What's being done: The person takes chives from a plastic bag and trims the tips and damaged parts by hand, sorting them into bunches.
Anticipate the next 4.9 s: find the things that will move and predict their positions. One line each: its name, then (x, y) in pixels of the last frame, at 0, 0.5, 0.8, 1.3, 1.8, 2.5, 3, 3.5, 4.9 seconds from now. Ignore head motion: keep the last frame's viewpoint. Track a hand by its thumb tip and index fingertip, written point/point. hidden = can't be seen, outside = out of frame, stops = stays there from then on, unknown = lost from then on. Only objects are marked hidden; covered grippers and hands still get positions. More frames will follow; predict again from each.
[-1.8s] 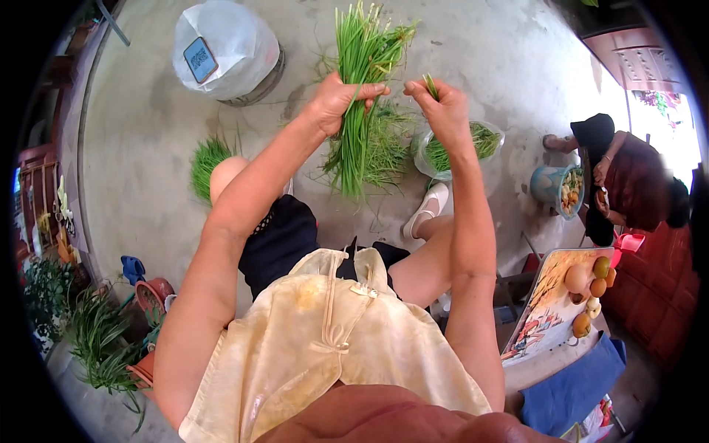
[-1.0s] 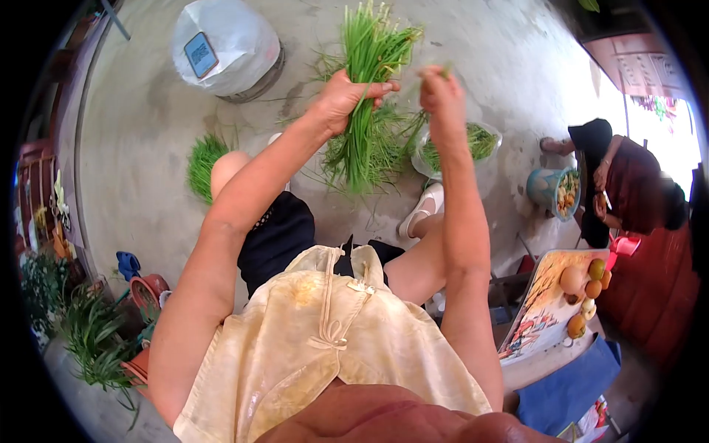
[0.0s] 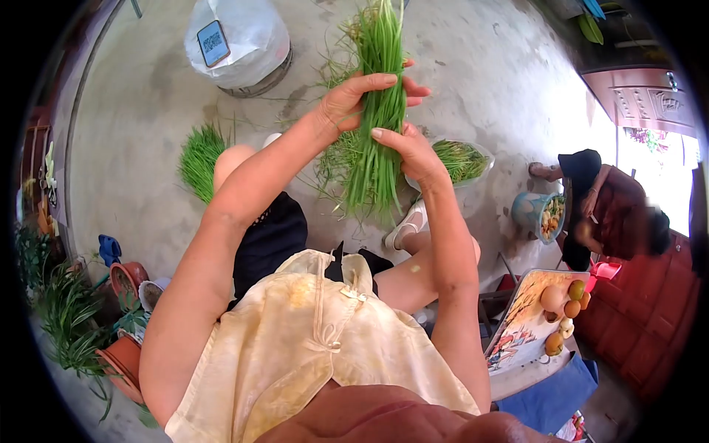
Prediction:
large bunch of chives: (381, 105) (385, 122) (370, 128) (376, 121) (377, 116) (379, 116) (379, 114) (371, 111) (374, 126)
small bunch of chives: (447, 129) (446, 136) (493, 138) (447, 138) (435, 130) (432, 133) (431, 134) (441, 114) (469, 133)
left hand: (390, 76)/(412, 63) (408, 130)/(415, 112) (393, 129)/(398, 117) (405, 108)/(406, 100) (406, 112)/(397, 106) (408, 109)/(408, 108) (407, 105)/(410, 96) (399, 94)/(399, 92) (400, 122)/(400, 117)
right hand: (378, 133)/(369, 127) (447, 92)/(441, 90) (523, 104)/(521, 102) (441, 99)/(434, 99) (417, 106)/(416, 106) (418, 98)/(417, 100) (422, 101)/(418, 104) (426, 105)/(424, 105) (489, 94)/(488, 97)

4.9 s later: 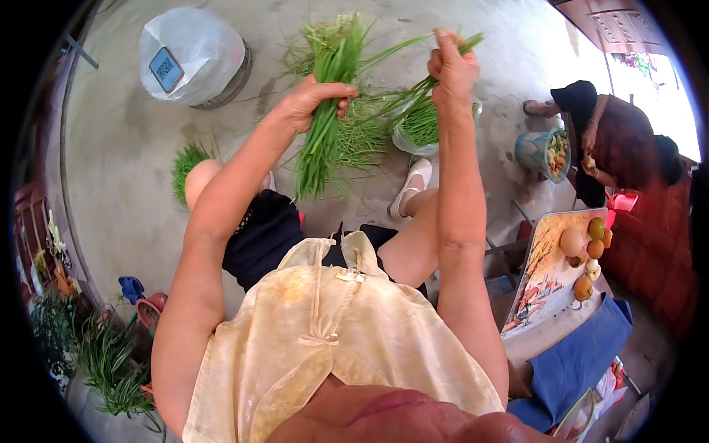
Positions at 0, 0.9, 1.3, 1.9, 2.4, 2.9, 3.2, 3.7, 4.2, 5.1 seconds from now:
large bunch of chives: (328, 100) (317, 92) (316, 91) (316, 90) (315, 90) (315, 93) (317, 94) (315, 93) (316, 92) (333, 102)
small bunch of chives: (433, 80) (386, 90) (385, 92) (385, 92) (384, 92) (379, 91) (378, 91) (400, 73) (401, 73) (406, 87)
left hand: (353, 88)/(354, 83) (347, 72)/(350, 71) (347, 73)/(344, 69) (345, 72)/(337, 67) (344, 74)/(336, 68) (343, 73)/(344, 71) (343, 69)/(345, 66) (340, 69)/(345, 71) (341, 70)/(345, 67) (358, 98)/(370, 84)
right hand: (442, 32)/(443, 36) (366, 55)/(364, 56) (363, 55)/(364, 56) (353, 64)/(354, 64) (355, 66)/(355, 69) (351, 64)/(352, 66) (351, 63)/(350, 65) (375, 61)/(381, 58) (376, 57)/(376, 52) (396, 39)/(396, 41)

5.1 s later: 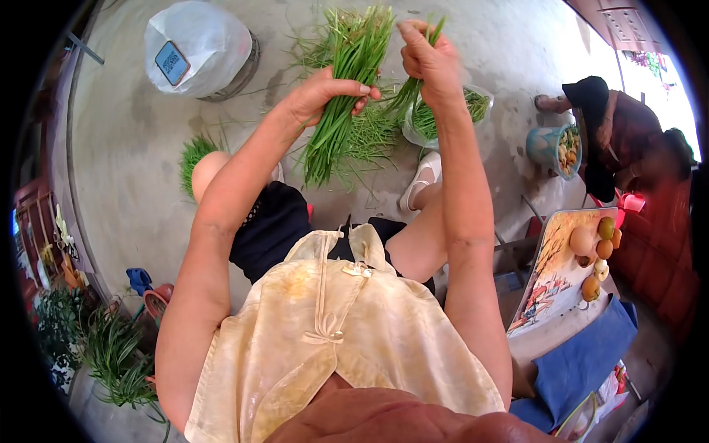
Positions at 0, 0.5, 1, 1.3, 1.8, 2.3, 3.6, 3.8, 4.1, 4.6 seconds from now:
large bunch of chives: (341, 93) (325, 91) (326, 81) (334, 84) (321, 78) (327, 83) (329, 80) (328, 80) (329, 80) (335, 85)
small bunch of chives: (417, 78) (472, 77) (418, 83) (397, 86) (432, 61) (404, 81) (397, 82) (409, 65) (395, 82) (415, 77)
left hand: (367, 88)/(379, 75) (347, 77)/(349, 81) (351, 59)/(355, 60) (365, 63)/(356, 60) (349, 55)/(342, 54) (354, 61)/(357, 59) (357, 60)/(359, 56) (356, 59)/(358, 49) (357, 62)/(359, 53) (364, 75)/(371, 63)
right hand: (405, 29)/(406, 31) (506, 30)/(504, 32) (409, 33)/(414, 39) (378, 43)/(380, 45) (405, 39)/(409, 40) (372, 53)/(373, 56) (371, 52)/(369, 58) (382, 48)/(384, 51) (364, 56)/(362, 55) (427, 24)/(421, 35)

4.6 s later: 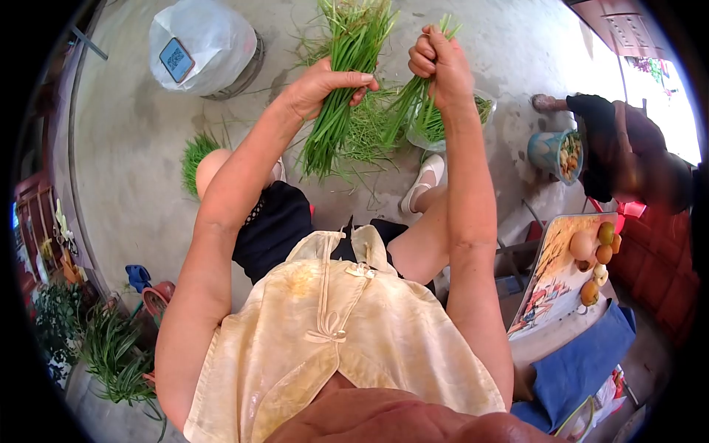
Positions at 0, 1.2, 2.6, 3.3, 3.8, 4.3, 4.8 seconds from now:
large bunch of chives: (341, 86) (307, 79) (330, 77) (334, 83) (334, 81) (313, 97) (321, 84)
small bunch of chives: (421, 80) (483, 81) (413, 76) (399, 86) (401, 86) (489, 77) (464, 76)
left hand: (371, 77)/(378, 65) (328, 53)/(329, 52) (359, 61)/(351, 58) (365, 63)/(368, 62) (367, 68)/(363, 60) (336, 86)/(337, 75) (344, 61)/(342, 57)
right hand: (435, 28)/(428, 38) (481, 31)/(480, 28) (381, 55)/(384, 53) (376, 54)/(374, 59) (374, 50)/(373, 51) (521, 36)/(512, 30) (467, 26)/(460, 22)

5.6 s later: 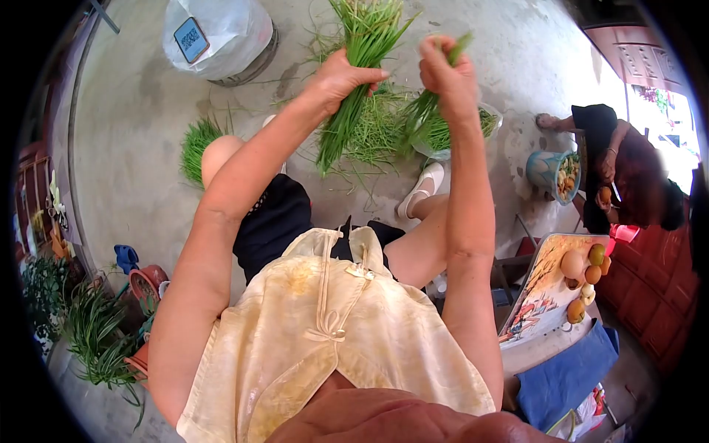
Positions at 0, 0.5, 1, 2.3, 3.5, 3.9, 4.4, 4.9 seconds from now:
large bunch of chives: (357, 80) (363, 86) (365, 83) (354, 74) (355, 76) (311, 58) (288, 49) (363, 84)
small bunch of chives: (432, 89) (421, 92) (421, 92) (443, 71) (417, 95) (480, 95) (505, 102) (433, 93)
left hand: (386, 75)/(380, 63) (395, 88)/(388, 60) (385, 57)/(389, 55) (380, 71)/(374, 47) (378, 55)/(374, 48) (333, 41)/(321, 30) (307, 34)/(298, 29) (391, 67)/(388, 60)
right hand: (426, 46)/(423, 50) (398, 51)/(401, 53) (405, 51)/(403, 51) (416, 50)/(415, 45) (403, 46)/(401, 48) (507, 50)/(501, 48) (545, 67)/(545, 69) (423, 47)/(422, 50)

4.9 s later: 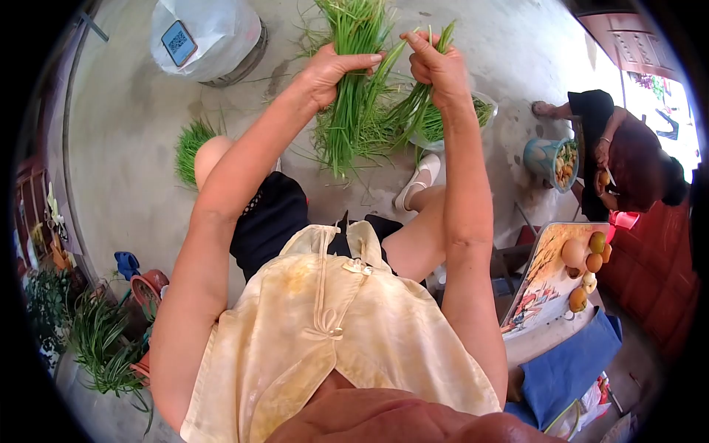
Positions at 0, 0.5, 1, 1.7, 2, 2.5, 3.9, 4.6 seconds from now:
large bunch of chives: (351, 78) (345, 69) (318, 55) (340, 71) (355, 81) (347, 80) (345, 81) (346, 86)
small bunch of chives: (424, 84) (414, 84) (416, 85) (413, 88) (405, 88) (434, 78) (475, 66) (431, 72)
left hand: (380, 59)/(377, 52) (369, 47)/(359, 41) (330, 19)/(325, 17) (371, 58)/(363, 48) (383, 71)/(379, 56) (371, 62)/(367, 56) (370, 64)/(368, 59) (368, 68)/(375, 67)
right hand: (412, 37)/(411, 40) (383, 52)/(385, 53) (393, 75)/(399, 76) (401, 38)/(394, 41) (399, 36)/(399, 38) (456, 27)/(448, 27) (464, 31)/(467, 35) (421, 33)/(416, 32)

